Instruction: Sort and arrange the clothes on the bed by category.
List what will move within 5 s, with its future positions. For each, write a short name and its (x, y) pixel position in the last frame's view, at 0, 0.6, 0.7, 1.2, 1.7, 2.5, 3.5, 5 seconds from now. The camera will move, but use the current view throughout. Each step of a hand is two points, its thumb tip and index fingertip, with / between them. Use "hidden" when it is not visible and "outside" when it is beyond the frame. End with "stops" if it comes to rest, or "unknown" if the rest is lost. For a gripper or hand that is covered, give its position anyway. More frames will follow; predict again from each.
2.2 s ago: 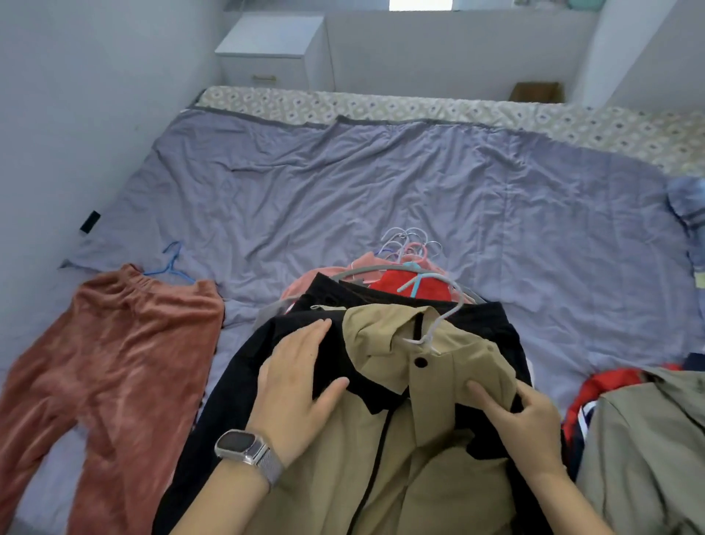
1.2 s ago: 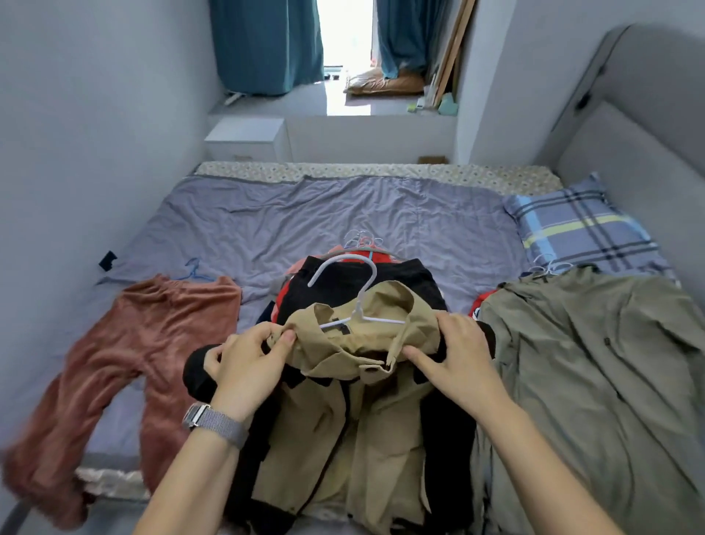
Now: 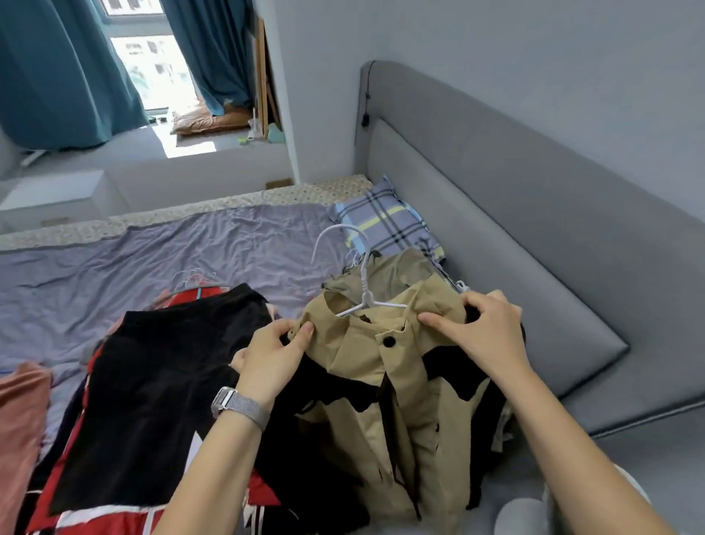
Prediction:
khaki and black jacket on hanger: (386, 408) (397, 357) (400, 353) (393, 345) (389, 354) (392, 336) stops
black shorts with yellow print on hanger: (160, 403) (160, 403) (160, 403) (160, 403) (160, 403) (160, 403) (200, 369) outside
left hand: (308, 316)/(313, 333) (334, 252)/(331, 266) (342, 245)/(343, 254) (328, 260)/(320, 250) (308, 285)/(299, 278) (169, 308)/(171, 304) (155, 325)/(149, 313) outside
right hand: (420, 313)/(452, 318) (421, 241)/(442, 249) (425, 232)/(438, 238) (398, 231)/(409, 240) (404, 261)/(404, 258) (254, 303)/(249, 310) (246, 308)/(242, 303) (125, 391)/(125, 394)

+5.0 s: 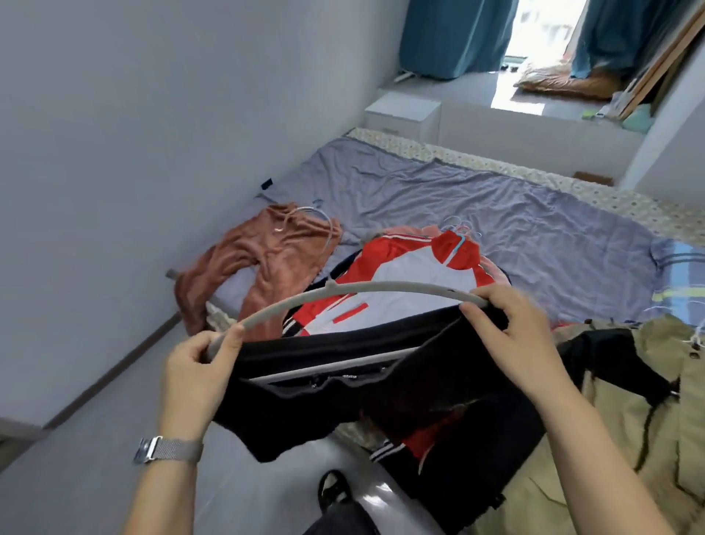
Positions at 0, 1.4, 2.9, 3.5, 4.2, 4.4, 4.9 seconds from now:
black shorts with yellow print on hanger: (352, 381) (197, 286) (273, 261) (267, 265) stops
left hand: (244, 322)/(234, 352) (89, 197)/(89, 200) (274, 182)/(282, 177) (307, 228)/(319, 220) (346, 251)/(356, 240) (364, 256)/(372, 243) (432, 269)/(432, 257)
right hand: (461, 304)/(459, 306) (221, 194)/(215, 191) (278, 207)/(291, 205) (335, 253)/(349, 254) (389, 292)/(402, 291) (417, 297)/(429, 295) (481, 303)/(488, 300)

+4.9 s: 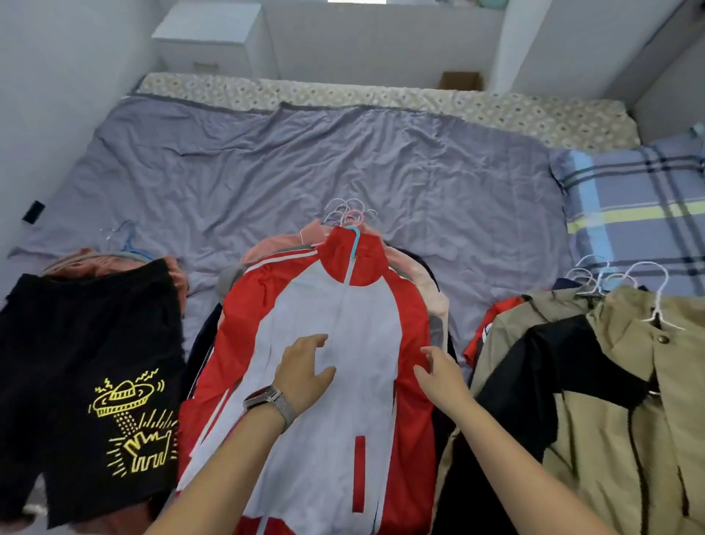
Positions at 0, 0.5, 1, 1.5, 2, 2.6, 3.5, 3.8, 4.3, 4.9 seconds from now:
red and white track jacket on hanger: (325, 381) (326, 361) (322, 369) (313, 378) (355, 452) outside outside outside outside (584, 466)
left hand: (332, 366)/(324, 334) (332, 352)/(320, 329) (324, 331)/(312, 311) (324, 340)/(323, 319) (259, 464)/(265, 403) unknown
right hand: (415, 367)/(420, 349) (413, 298)/(423, 279) (373, 285)/(388, 282) (356, 293)/(365, 307) outside/(436, 527) unknown

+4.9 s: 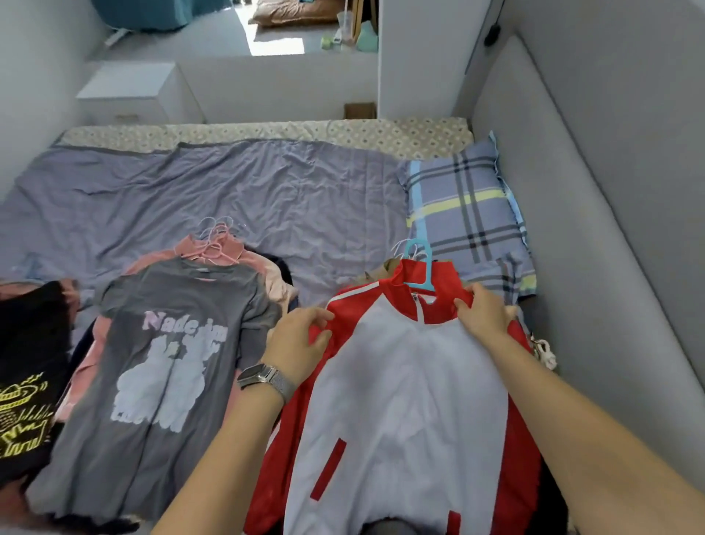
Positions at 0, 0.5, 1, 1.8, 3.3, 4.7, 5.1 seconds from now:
red and white track jacket on hanger: (408, 414) (415, 397) (440, 370) (440, 370) (435, 384) (421, 265) (421, 265)
gray printed T-shirt on pink hanger: (160, 375) (160, 375) (160, 375) (192, 352) (298, 406) (306, 474) outside
left hand: (330, 329)/(336, 319) (263, 332)/(266, 318) (134, 307)/(140, 298) (158, 304)/(164, 298) (268, 308)/(272, 325) (154, 420)/(171, 436) outside
right hand: (458, 299)/(466, 290) (410, 296)/(414, 267) (239, 311)/(243, 311) (239, 280)/(256, 265) (445, 302)/(455, 306) (412, 483)/(434, 511) unknown

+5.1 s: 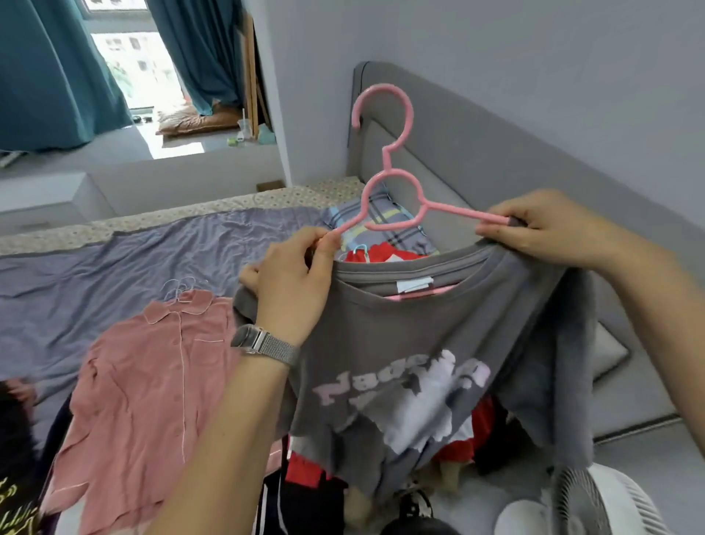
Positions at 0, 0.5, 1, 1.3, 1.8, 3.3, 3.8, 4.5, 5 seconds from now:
gray printed T-shirt on pink hanger: (413, 370) (391, 377) (386, 377) (389, 378) (398, 339) stops
pink pajama shirt on hanger: (160, 403) (160, 403) (160, 403) (160, 403) (160, 403) (182, 370) (199, 402) outside (392, 424)
left hand: (333, 229)/(337, 249) (347, 228)/(349, 243) (325, 270)/(321, 274) (290, 292)/(288, 287) (173, 310)/(176, 302) (137, 306)/(144, 309) (133, 360)/(134, 359) outside (339, 365)/(338, 350)
right hand: (474, 231)/(487, 245) (423, 227)/(439, 236) (396, 247)/(399, 252) (377, 262)/(374, 251) (251, 285)/(252, 283) (218, 302)/(224, 301) (232, 323)/(224, 315) (219, 469)/(248, 456) (435, 324)/(447, 318)

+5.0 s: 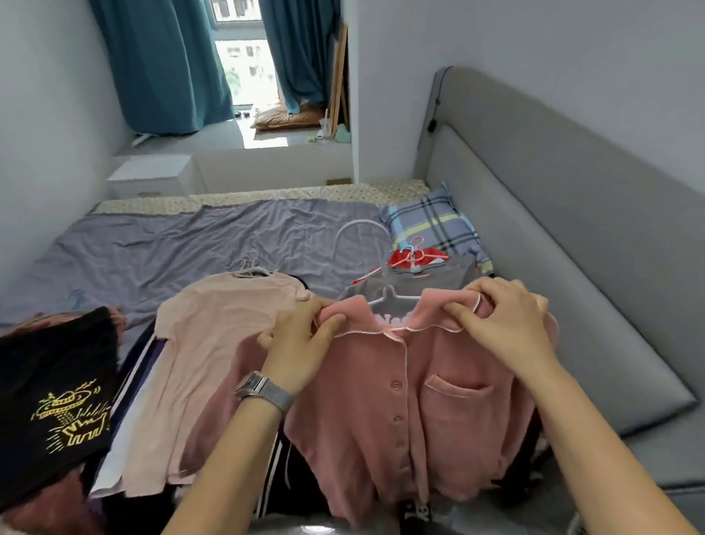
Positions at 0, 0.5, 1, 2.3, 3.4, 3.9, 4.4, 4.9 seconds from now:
pink pajama shirt on hanger: (397, 403) (449, 260) (426, 282) (416, 323) stops
pale peach T-shirt on hanger: (209, 353) (209, 353) (209, 353) (239, 343) (218, 328) (246, 356) (237, 436) (326, 490)
left hand: (341, 316)/(346, 307) (372, 240)/(367, 238) (327, 263)/(330, 255) (205, 312)/(203, 303) (167, 278)/(159, 264) (125, 293)/(139, 297) (102, 378)/(127, 377) (215, 369)/(235, 380)
right hand: (442, 302)/(456, 299) (462, 233)/(470, 233) (419, 262)/(413, 251) (287, 290)/(296, 282) (251, 260)/(274, 266) (289, 260)/(331, 280) (325, 336)/(365, 356) (447, 388)/(484, 413)

